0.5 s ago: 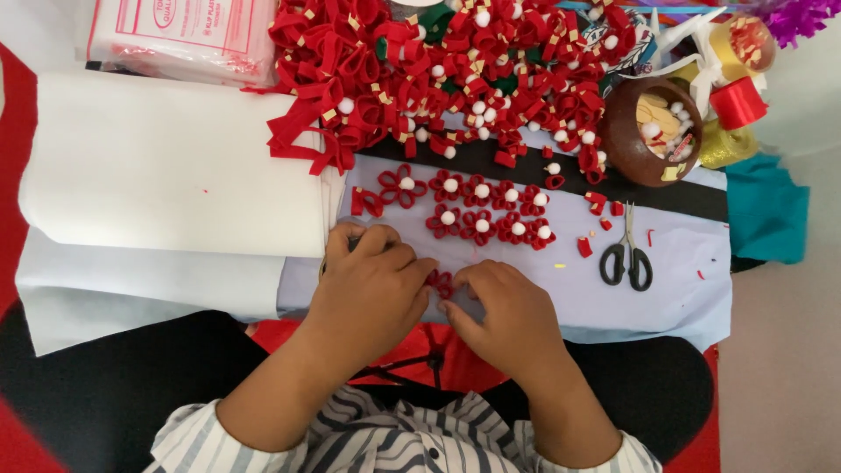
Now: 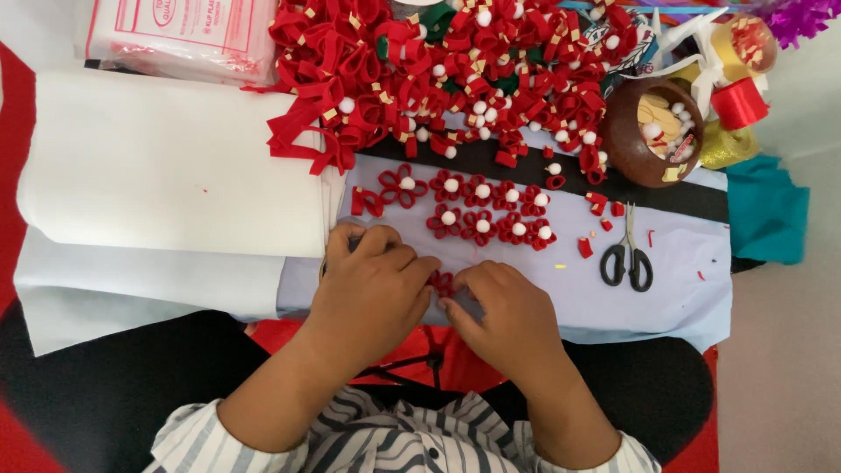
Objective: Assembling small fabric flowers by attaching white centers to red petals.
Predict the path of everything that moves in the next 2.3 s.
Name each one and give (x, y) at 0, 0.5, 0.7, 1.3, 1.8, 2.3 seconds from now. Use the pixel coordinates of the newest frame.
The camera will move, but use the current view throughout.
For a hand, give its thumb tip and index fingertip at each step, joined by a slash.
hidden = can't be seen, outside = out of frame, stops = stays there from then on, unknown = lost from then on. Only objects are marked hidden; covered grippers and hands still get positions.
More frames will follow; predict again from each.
left hand: (434, 280)/(432, 263) (432, 287)/(437, 265) (432, 288)/(437, 264) (416, 276)/(431, 258) (419, 274)/(429, 255) (418, 286)/(428, 264)
right hand: (447, 297)/(457, 288) (448, 299)/(456, 290) (450, 305)/(463, 285) (466, 308)/(465, 278) (539, 223)/(535, 220) (558, 109)/(557, 108)

